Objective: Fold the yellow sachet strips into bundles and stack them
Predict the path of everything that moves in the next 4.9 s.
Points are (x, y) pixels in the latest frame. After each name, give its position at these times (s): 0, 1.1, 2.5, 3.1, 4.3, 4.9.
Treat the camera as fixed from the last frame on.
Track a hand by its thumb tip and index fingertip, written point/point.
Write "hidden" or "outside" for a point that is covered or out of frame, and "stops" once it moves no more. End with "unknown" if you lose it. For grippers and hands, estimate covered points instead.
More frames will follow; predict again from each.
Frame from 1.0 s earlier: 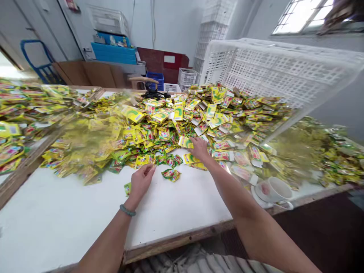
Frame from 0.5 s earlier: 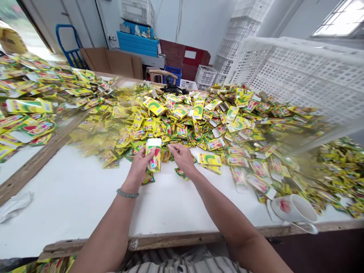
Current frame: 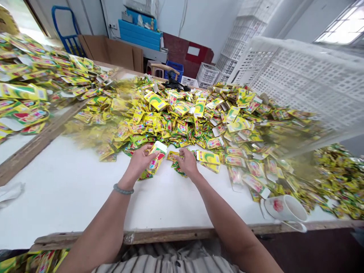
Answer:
yellow carton pack: (157, 157) (164, 175) (169, 180) (169, 179) (167, 181) (169, 179)
small yellow sachet: (173, 156) hidden (180, 171) hidden hidden hidden
left hand: (162, 152)/(156, 149) (174, 168)/(173, 166) (183, 167)/(178, 170) (184, 164)/(176, 170) (181, 167)/(175, 173) (176, 166)/(168, 169)

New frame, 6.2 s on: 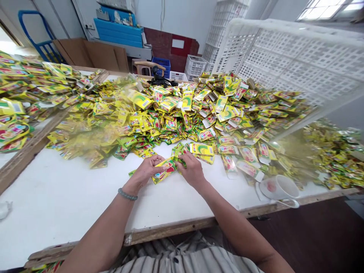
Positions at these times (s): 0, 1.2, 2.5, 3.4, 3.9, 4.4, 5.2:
yellow carton pack: (163, 171) (164, 170) (164, 168) (164, 172) (169, 160) (168, 167) (167, 168)
small green sachet: (179, 162) (177, 157) (174, 157) (171, 161) hidden hidden hidden
left hand: (171, 168)/(166, 163) (172, 162)/(169, 157) (171, 162)/(168, 154) (173, 162)/(169, 156) (171, 158)/(167, 148) (173, 160)/(168, 153) (169, 158)/(167, 154)
right hand: (178, 161)/(177, 161) (178, 155)/(179, 159) (174, 154)/(178, 152) (168, 164)/(168, 152) (175, 154)/(178, 148) (174, 158)/(172, 148) (173, 157)/(171, 154)

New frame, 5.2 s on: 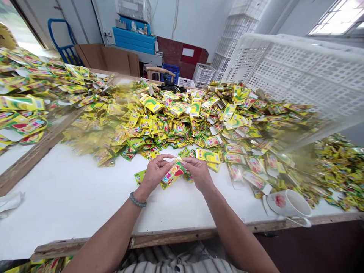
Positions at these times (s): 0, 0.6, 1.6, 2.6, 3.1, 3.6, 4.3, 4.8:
yellow carton pack: (208, 156) (208, 156) (208, 159) (142, 181) (142, 187) (137, 178) (141, 183) (140, 185)
small green sachet: hidden hidden hidden (166, 159) (157, 170) (146, 164) hidden hidden
left hand: (176, 162)/(174, 158) (174, 159)/(173, 157) (129, 189)/(126, 185) (150, 175)/(148, 166) (152, 176)/(152, 169) (146, 168)/(140, 164) (148, 172)/(148, 167) (150, 174)/(150, 165)
right hand: (181, 162)/(178, 159) (179, 170)/(179, 162) (206, 158)/(207, 155) (163, 157)/(165, 152) (155, 169)/(155, 167) (154, 154)/(161, 153) (153, 164)/(161, 160) (150, 168)/(154, 164)

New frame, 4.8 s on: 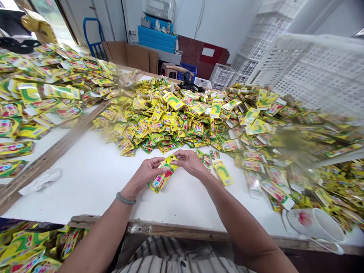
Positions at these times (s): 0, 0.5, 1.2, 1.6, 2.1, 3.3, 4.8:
yellow carton pack: (162, 177) (163, 180) (169, 177) (168, 164) (166, 171) (167, 176) (169, 177)
left hand: (171, 168)/(169, 160) (172, 173)/(172, 163) (177, 172)/(177, 168) (174, 163)/(164, 149) (175, 166)/(165, 153) (174, 166)/(173, 154) (175, 166)/(175, 158)
right hand: (170, 163)/(173, 160) (173, 168)/(173, 166) (173, 165)/(171, 164) (178, 160)/(179, 155) (174, 162)/(171, 160) (176, 169)/(173, 161) (180, 175)/(180, 172)

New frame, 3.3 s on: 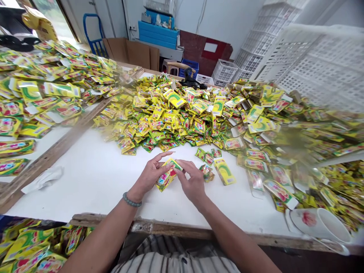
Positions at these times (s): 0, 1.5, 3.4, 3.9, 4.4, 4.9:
yellow carton pack: (224, 171) (224, 171) (224, 171) (224, 171) (218, 167) (184, 172)
bunch of green sachets: hidden hidden (192, 167) (198, 173) (224, 177) (196, 183)
left hand: (174, 165)/(173, 153) (175, 166)/(176, 157) (188, 167)/(185, 163) (197, 175)/(190, 168) (197, 174)/(194, 175) (190, 171)/(183, 165)
right hand: (176, 169)/(174, 160) (180, 174)/(180, 171) (195, 165)/(196, 168) (196, 174)/(194, 172) (221, 175)/(223, 174) (189, 183)/(190, 179)

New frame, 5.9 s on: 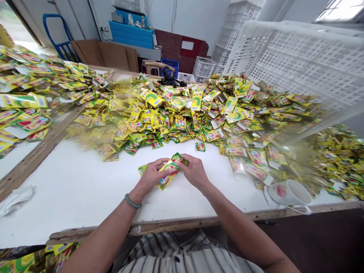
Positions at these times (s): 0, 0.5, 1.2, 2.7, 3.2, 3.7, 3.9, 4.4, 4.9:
yellow carton pack: hidden hidden hidden hidden hidden (208, 133) (204, 140) stops
small green and yellow sachet: hidden hidden hidden hidden (197, 168) (197, 168) (197, 168) (187, 169) (192, 177)
right hand: (178, 161)/(176, 161) (174, 166)/(172, 174) (173, 165)/(172, 167) (171, 171)/(167, 163) (259, 145)/(267, 145) (210, 143)/(213, 138) (209, 148)/(211, 140) (182, 167)/(181, 160) (193, 171)/(190, 169)

